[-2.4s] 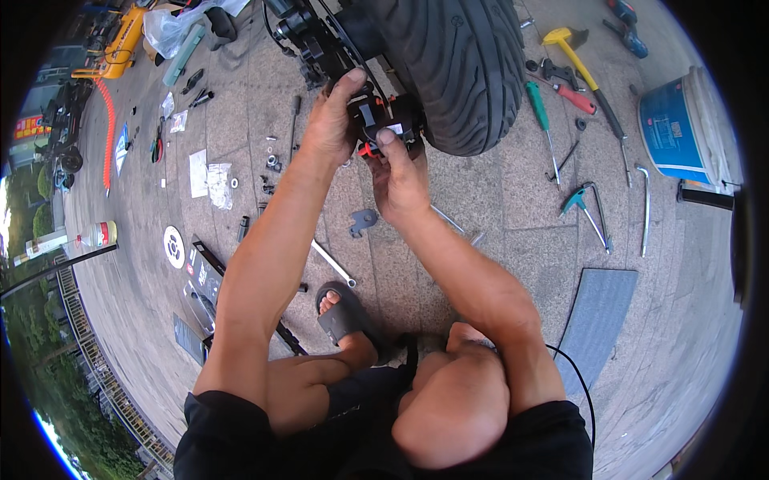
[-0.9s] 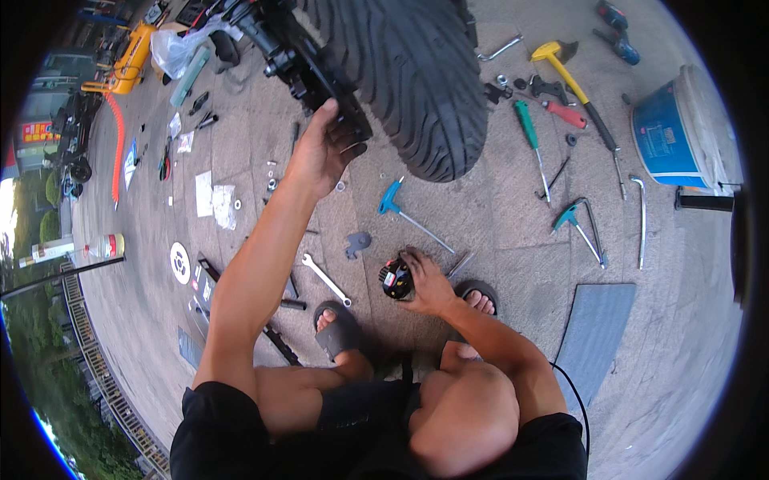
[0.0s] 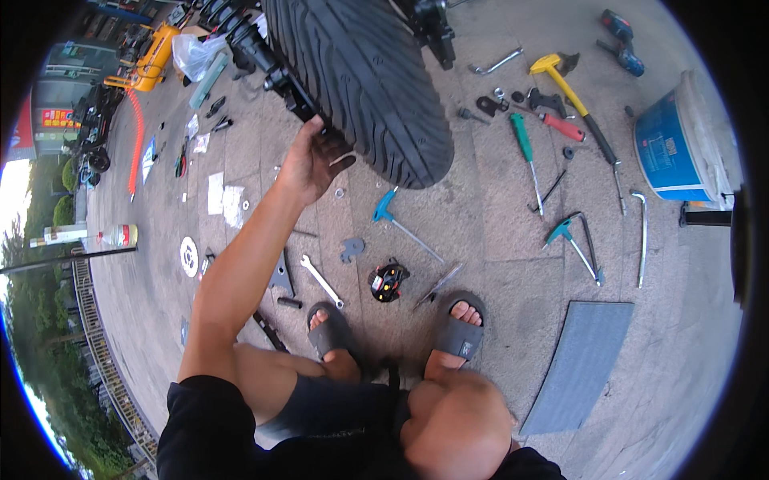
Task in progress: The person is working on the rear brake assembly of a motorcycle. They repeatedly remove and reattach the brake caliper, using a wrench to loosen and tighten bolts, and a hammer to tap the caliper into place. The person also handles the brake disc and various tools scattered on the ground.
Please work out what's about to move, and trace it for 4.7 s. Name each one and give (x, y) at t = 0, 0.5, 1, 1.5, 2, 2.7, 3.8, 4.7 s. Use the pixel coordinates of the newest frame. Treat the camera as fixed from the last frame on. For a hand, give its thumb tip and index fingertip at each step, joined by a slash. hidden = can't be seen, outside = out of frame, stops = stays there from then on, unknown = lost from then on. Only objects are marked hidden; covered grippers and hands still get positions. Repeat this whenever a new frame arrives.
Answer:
black caliper adapter plate: (324, 136) (337, 138) (340, 132) (341, 131) (335, 131) (334, 127) (337, 136) (332, 134)
left hand: (317, 115)/(341, 122) (323, 119)/(345, 123) (327, 111)/(347, 120) (335, 115)/(351, 113) (327, 116)/(342, 118) (319, 99)/(340, 110) (330, 119)/(340, 117) (326, 119)/(340, 115)
right hand: (512, 401)/(524, 407) (470, 410)/(485, 396) (470, 415)/(480, 396) (432, 429)/(436, 408) (415, 440)/(410, 428) (420, 443)/(417, 432) (486, 380)/(504, 370) (533, 365)/(541, 383)

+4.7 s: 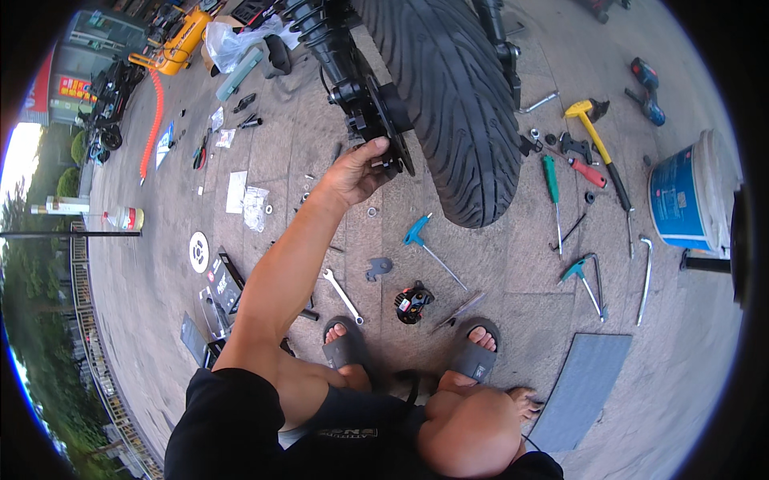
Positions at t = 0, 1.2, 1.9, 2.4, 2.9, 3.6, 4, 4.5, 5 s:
black caliper adapter plate: (384, 156) (392, 155) (422, 149) (427, 143) (419, 134) (420, 135) (434, 135) (425, 134) (412, 135)
left hand: (383, 141)/(392, 138) (397, 141)/(402, 142) (405, 142)/(425, 140) (391, 114)/(421, 119) (374, 115)/(415, 124) (374, 115)/(411, 118) (383, 115)/(415, 119) (393, 114)/(424, 116) (368, 102)/(399, 100)
right hand: (531, 391)/(537, 408) (546, 342)/(552, 334) (429, 149)/(444, 137) (433, 166)/(455, 151) (436, 147)/(451, 134) (444, 157)/(459, 136) (455, 172)/(473, 146) (434, 138)/(446, 125) (429, 135)/(441, 123)

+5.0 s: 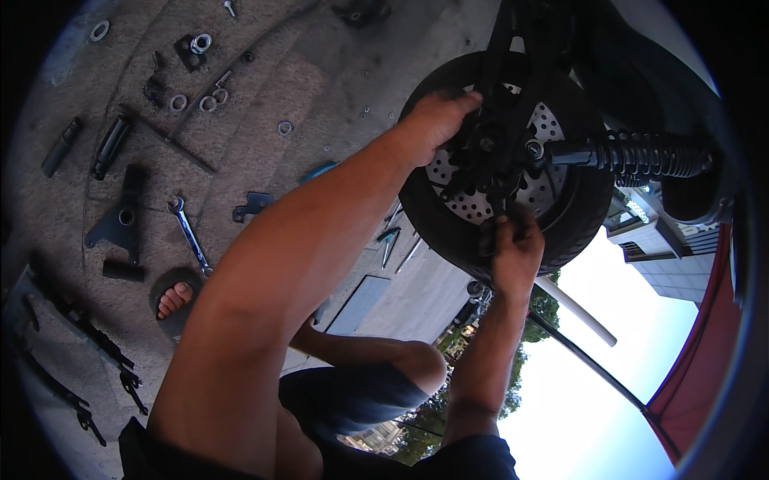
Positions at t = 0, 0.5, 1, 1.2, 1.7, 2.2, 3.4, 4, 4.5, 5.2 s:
left hand: (480, 94)/(475, 104) (459, 94)/(460, 100) (468, 108)/(473, 99) (467, 104)/(474, 104) (468, 86)/(461, 96) (473, 87)/(458, 98) (499, 94)/(484, 108) (494, 89)/(479, 98) stops
right hand: (502, 217)/(503, 203) (498, 217)/(509, 201) (499, 219)/(509, 201) (498, 218)/(509, 202) (494, 217)/(511, 199) (502, 212)/(514, 193) (464, 214)/(472, 195) (460, 221)/(473, 199) stops

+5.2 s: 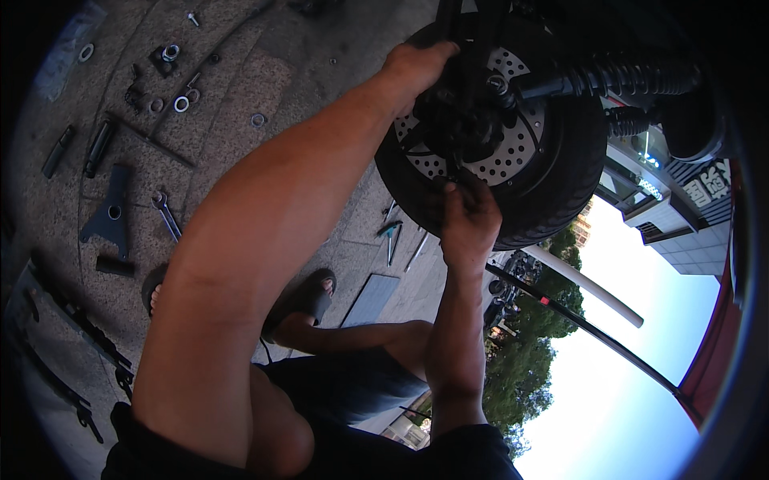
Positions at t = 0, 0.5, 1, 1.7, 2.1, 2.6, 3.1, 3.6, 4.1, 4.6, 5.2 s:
black caliper adapter plate: (441, 131) (442, 126) (439, 124) (428, 125) (429, 125) (431, 126) (434, 130) (429, 121) (431, 114) (431, 127) (432, 138)
left hand: (453, 47)/(443, 64) (454, 48)/(445, 65) (452, 44)/(448, 64) (451, 66)/(432, 86) (450, 62)/(434, 85) (444, 60)/(434, 87) (409, 39)/(415, 68) (413, 31)/(411, 61) (420, 33)/(405, 55) (408, 110)/(393, 102) (413, 116)/(411, 90)
right hand: (446, 187)/(454, 172) (418, 175)/(422, 163) (418, 166)/(412, 159) (425, 168)/(416, 163) (424, 171)/(425, 165) (420, 171)/(416, 167) (404, 149)/(373, 135) (394, 140)/(360, 127) (395, 137)/(365, 122) (392, 133)/(351, 127) (381, 145)/(351, 143)

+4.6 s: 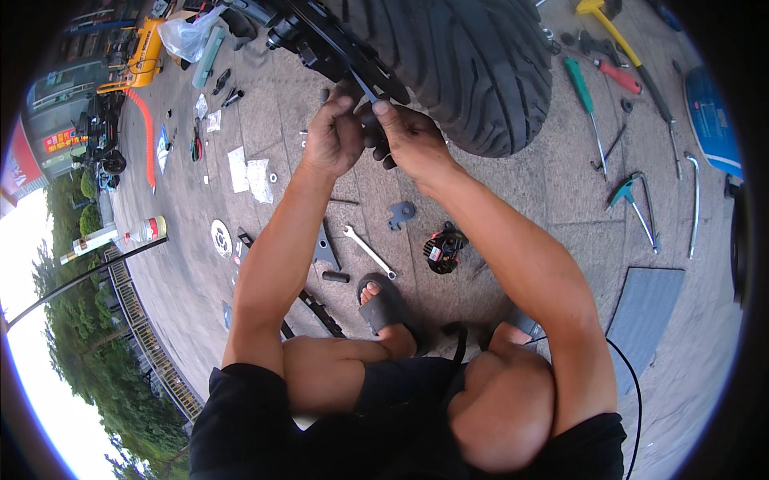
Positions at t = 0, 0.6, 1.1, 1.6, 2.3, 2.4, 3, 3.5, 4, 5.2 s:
left hand: (341, 91)/(369, 82) (373, 77)/(364, 62) (408, 65)/(374, 45) (419, 69)/(385, 42) (423, 75)/(405, 52) (425, 80)/(405, 52) (426, 82)/(408, 62) (416, 81)/(409, 68) (413, 138)/(410, 131) (373, 143)/(365, 132)
right hand: (375, 104)/(366, 125) (396, 114)/(386, 132) (461, 214)/(465, 216) (429, 155)/(438, 115) (424, 160)/(432, 90) (428, 160)/(437, 93) (417, 169)/(436, 95) (413, 171)/(439, 93) (405, 206)/(425, 157) (277, 443)/(265, 417)

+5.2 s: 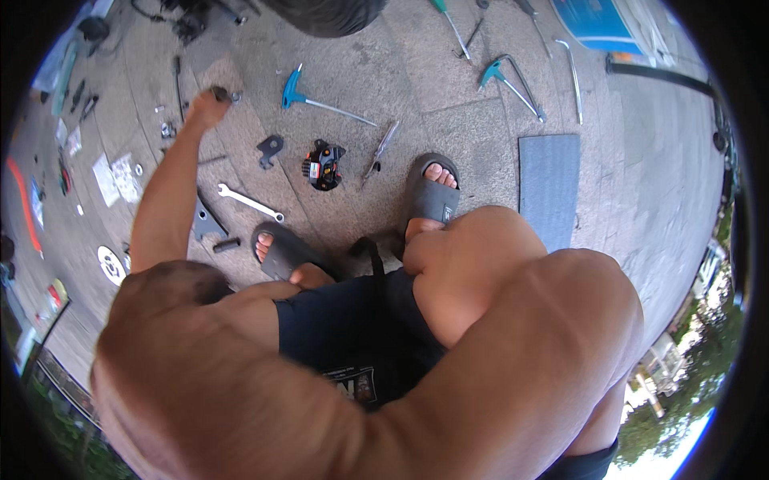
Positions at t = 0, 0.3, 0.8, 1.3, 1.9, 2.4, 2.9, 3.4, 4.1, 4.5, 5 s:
left hand: (228, 98)/(218, 92) (217, 83)/(209, 77) (179, 132)/(178, 124) (175, 330)/(173, 313) (203, 291)/(194, 278) (189, 269)/(174, 254) (216, 242)/(198, 225) (232, 261)/(214, 244) (284, 325)/(267, 306) (286, 299)/(266, 278) (286, 207)/(277, 147)
right hand: (225, 425)/(188, 389) (462, 242)/(439, 175) (465, 148)/(450, 115) (465, 149)/(449, 114) (461, 146)/(445, 110) (447, 139)/(435, 107) (451, 140)/(433, 117) (445, 142)/(431, 123) outside outside (470, 77)/(494, 49)

